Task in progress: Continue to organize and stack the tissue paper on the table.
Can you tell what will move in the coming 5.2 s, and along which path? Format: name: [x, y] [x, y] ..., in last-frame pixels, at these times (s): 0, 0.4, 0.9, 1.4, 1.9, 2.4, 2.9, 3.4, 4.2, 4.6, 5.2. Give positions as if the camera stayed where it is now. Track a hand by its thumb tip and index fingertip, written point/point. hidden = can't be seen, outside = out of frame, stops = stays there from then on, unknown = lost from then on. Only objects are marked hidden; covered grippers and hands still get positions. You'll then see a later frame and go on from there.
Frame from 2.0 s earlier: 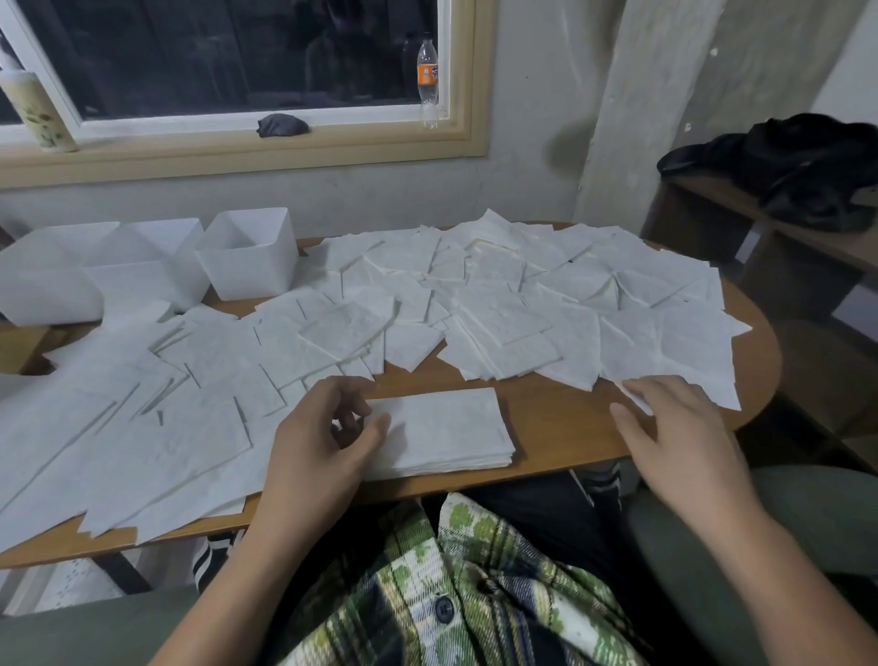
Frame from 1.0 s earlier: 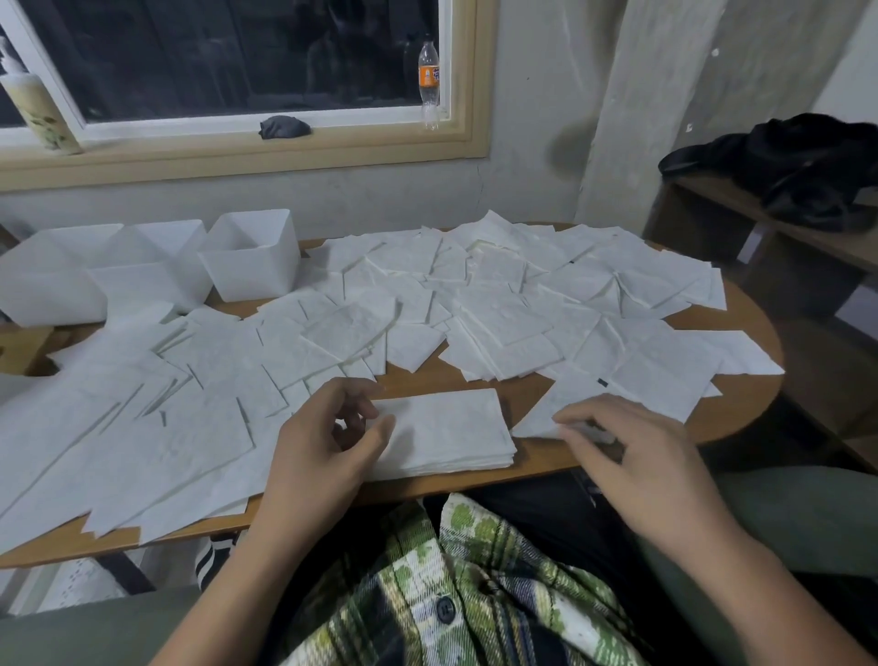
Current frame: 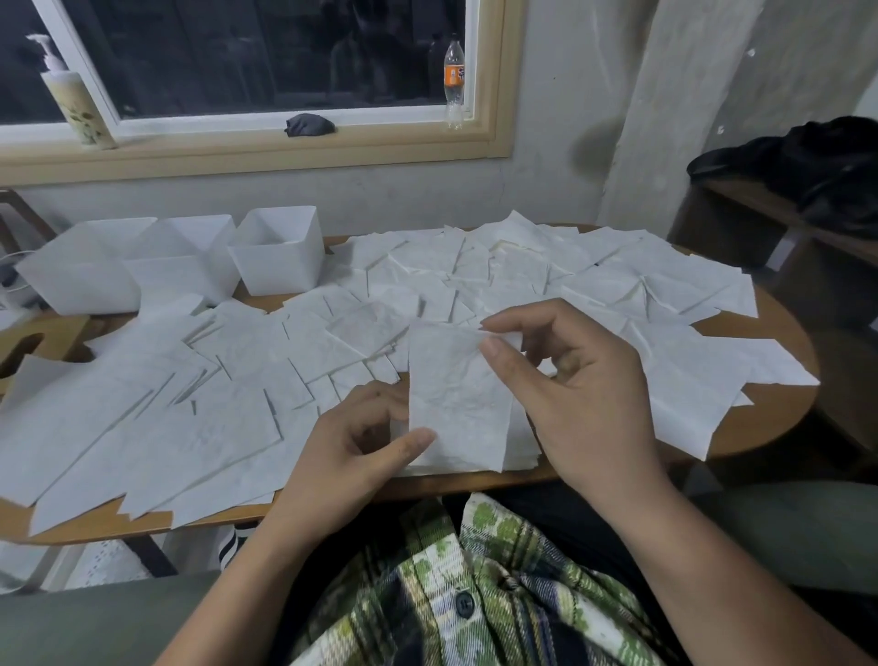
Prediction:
white folded tissue: [460, 395] [456, 402] [463, 427] [467, 426] [467, 426] [467, 426] [467, 426] [467, 426] hidden hidden hidden
white folded tissue: [693, 387] [693, 387] [693, 387] [693, 387] [676, 393] [621, 404] [618, 365] [485, 354] [467, 419] stops
white folded tissue: hidden hidden hidden hidden hidden hidden hidden hidden [632, 374] [632, 374] [598, 421]
left hand: [431, 433]/[420, 447] [385, 400]/[382, 420] [400, 393]/[390, 422] [402, 396]/[396, 400] [404, 403]/[403, 405] [405, 404]/[404, 406] [403, 402]/[403, 403] [414, 396]/[415, 391] [410, 404]/[406, 401] [414, 416]/[403, 383] [386, 399]/[391, 378]
right hand: [491, 348]/[492, 338] [521, 385]/[530, 368] [521, 436]/[526, 412] [590, 429]/[588, 416] [631, 449]/[618, 429] [592, 483]/[562, 458] [593, 378]/[582, 362] [529, 335]/[530, 311] [519, 403]/[529, 375] [535, 417]/[538, 397] [570, 486]/[575, 441]

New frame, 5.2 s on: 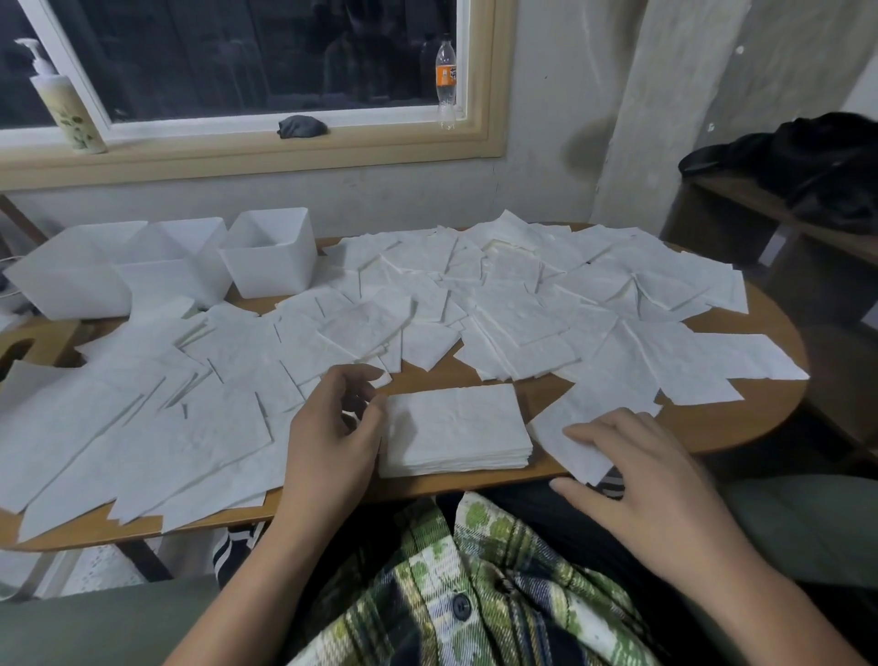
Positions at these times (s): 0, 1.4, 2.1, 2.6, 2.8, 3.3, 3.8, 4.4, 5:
stack of white tissues: [456, 461] [456, 461] [456, 461] [456, 461] [454, 443] [454, 433] [453, 432] [458, 403] [449, 406]
white folded tissue: [587, 419] [444, 386] [455, 422] [456, 420] [456, 424] [454, 425] hidden hidden hidden
left hand: [376, 400]/[381, 379] [432, 432]/[421, 442] [391, 393]/[386, 419] [402, 399]/[388, 377] [404, 405]/[390, 375] [418, 398]/[411, 396] [427, 431]/[409, 406] [422, 400]/[414, 381] [428, 359]/[419, 364]
right hand: [561, 484]/[566, 439] [483, 352]/[482, 354] [512, 425]/[528, 396] [509, 429]/[522, 400] [509, 434]/[520, 405] [511, 413]/[529, 386] [501, 433]/[518, 387] [493, 396]/[496, 365] [475, 369]/[478, 353]

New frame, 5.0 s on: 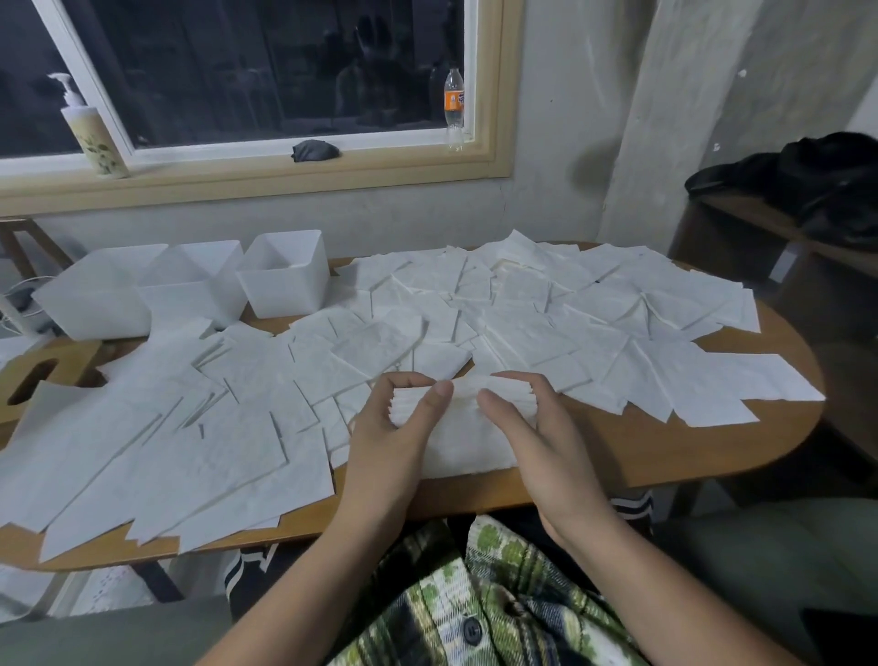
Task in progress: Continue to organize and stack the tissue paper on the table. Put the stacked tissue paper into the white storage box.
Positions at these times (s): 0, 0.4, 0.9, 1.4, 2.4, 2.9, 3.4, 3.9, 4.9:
stack of white tissues: [462, 428] [467, 430] [464, 430] [389, 328] [190, 247] [198, 273] [202, 266] hidden hidden
left hand: [441, 382]/[432, 386] [417, 377]/[430, 394] [434, 431]/[426, 392] [344, 323]/[343, 318] [151, 243]/[140, 246] [166, 276]/[151, 265] [170, 258]/[162, 249] [252, 234]/[248, 228] [552, 403]/[549, 392]
right hand: [488, 392]/[490, 376] [518, 378]/[496, 383] [498, 431]/[508, 397] [431, 300]/[428, 290] [195, 219]/[202, 214] [205, 259]/[208, 255] [225, 231]/[210, 234] [298, 221]/[284, 219] [631, 406]/[622, 393]

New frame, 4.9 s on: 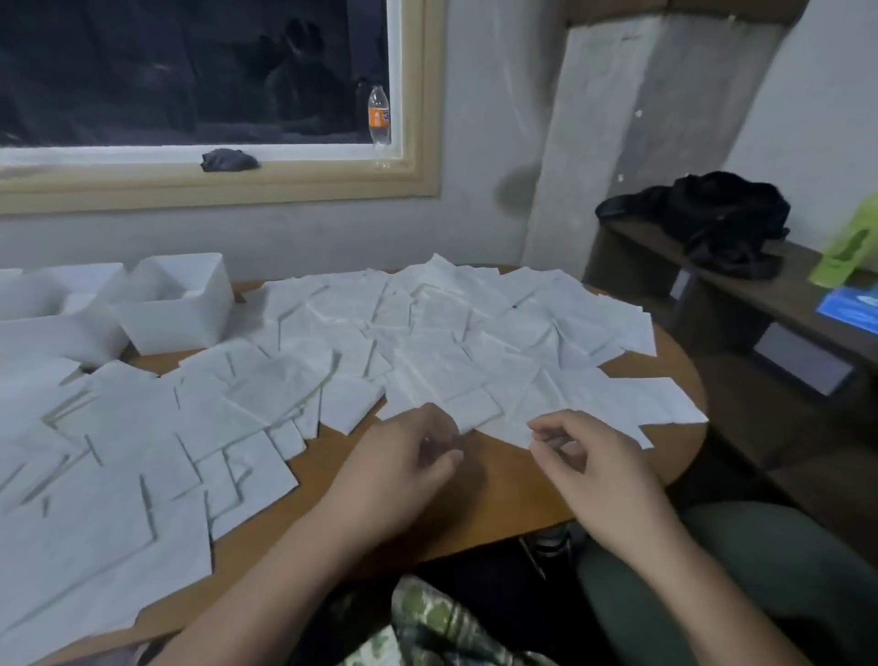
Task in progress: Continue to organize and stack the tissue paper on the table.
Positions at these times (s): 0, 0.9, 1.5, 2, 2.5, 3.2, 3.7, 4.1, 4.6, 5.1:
white folded tissue: [604, 402] [588, 453] [519, 467] [463, 494] [450, 492] [467, 516] [467, 516] [467, 516] hidden hidden
white folded tissue: [656, 401] [656, 401] [656, 401] [660, 411] [643, 459] [542, 500] [491, 476] [442, 482] [425, 500] [429, 503]
left hand: [458, 447]/[457, 435] [483, 494]/[490, 473] [459, 487]/[483, 473] [423, 494]/[428, 491] [407, 489]/[411, 484] [489, 492]/[497, 462] [431, 451]/[426, 462] [379, 434]/[376, 447] [371, 463]/[360, 462] [373, 464]/[361, 449]
right hand: [536, 446]/[528, 432] [586, 528]/[571, 500] [496, 549]/[472, 507] [614, 449]/[620, 422] [594, 517]/[594, 481] [517, 486]/[506, 473] [537, 488]/[531, 468] [504, 469]/[512, 439] [485, 471]/[491, 418] [504, 462]/[504, 438]

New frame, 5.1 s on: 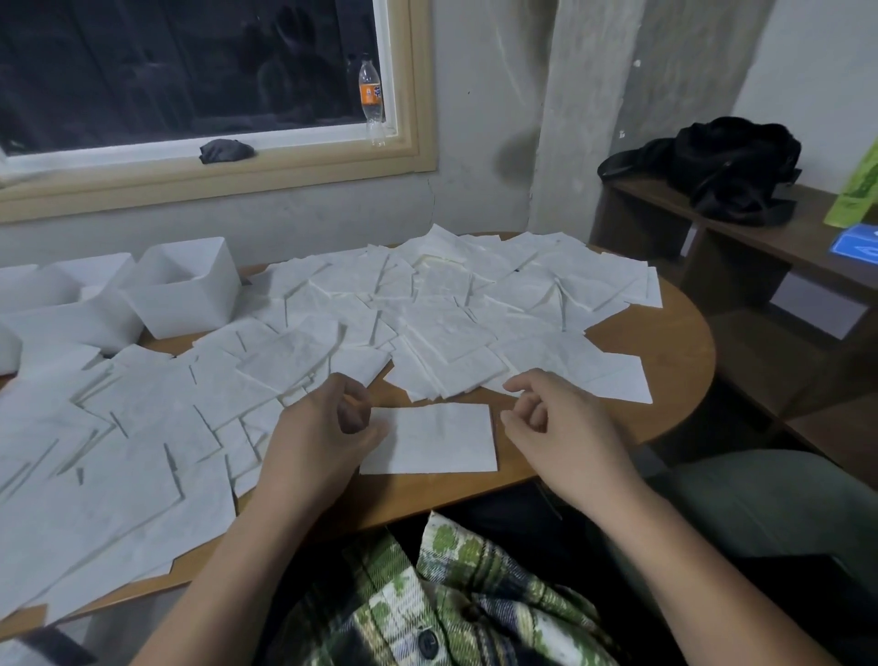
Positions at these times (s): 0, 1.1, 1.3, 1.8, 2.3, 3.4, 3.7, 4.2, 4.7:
white folded tissue: [431, 438] [462, 445] [462, 445] [462, 445] [462, 445] hidden hidden hidden hidden
white folded tissue: [608, 376] [611, 400] [588, 389] [586, 403] [468, 412] [429, 438] [433, 439] [444, 438] [442, 455]
white folded tissue: hidden hidden hidden hidden [577, 444] [577, 444] [532, 407] [551, 422] [560, 403]
left hand: [382, 422]/[369, 408] [418, 441]/[420, 434] [420, 439]/[421, 434] [421, 427]/[417, 417] [397, 399]/[394, 403] [372, 420]/[371, 404] [374, 418]/[380, 402] [400, 433]/[410, 416] [406, 434]/[406, 428]
right hand: [509, 412]/[508, 390] [647, 457]/[634, 448] [644, 437]/[640, 433] [602, 380]/[600, 379] [513, 374]/[511, 371] [476, 405]/[488, 392] [540, 430]/[537, 416] [591, 488]/[576, 453] [573, 410]/[569, 414]

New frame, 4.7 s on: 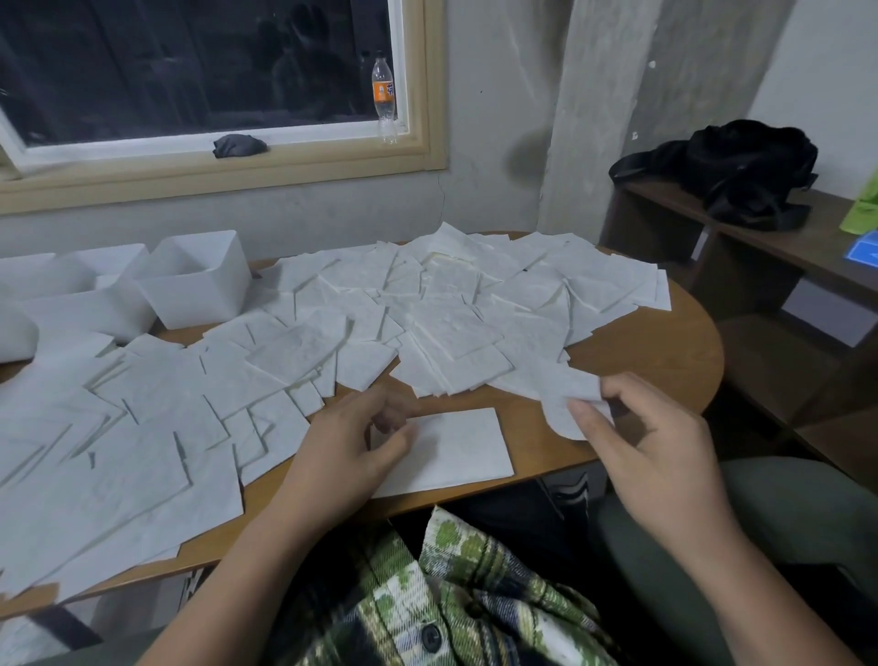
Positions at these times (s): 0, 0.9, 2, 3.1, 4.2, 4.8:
white folded tissue: [446, 450] [418, 461] hidden hidden hidden hidden
white folded tissue: [565, 398] [453, 427] [425, 447] [430, 459] stops
white folded tissue: hidden hidden [528, 348] [543, 377] [541, 360] [481, 381]
left hand: [410, 428]/[411, 423] [403, 405]/[403, 369] [393, 433]/[379, 410] [385, 442]/[384, 409] [404, 416]/[404, 394] [440, 418]/[435, 427]
right hand: [578, 409]/[574, 413] [495, 415]/[492, 415] [486, 425]/[496, 396] [547, 448]/[555, 445] [575, 364]/[572, 375] [551, 344]/[545, 358]

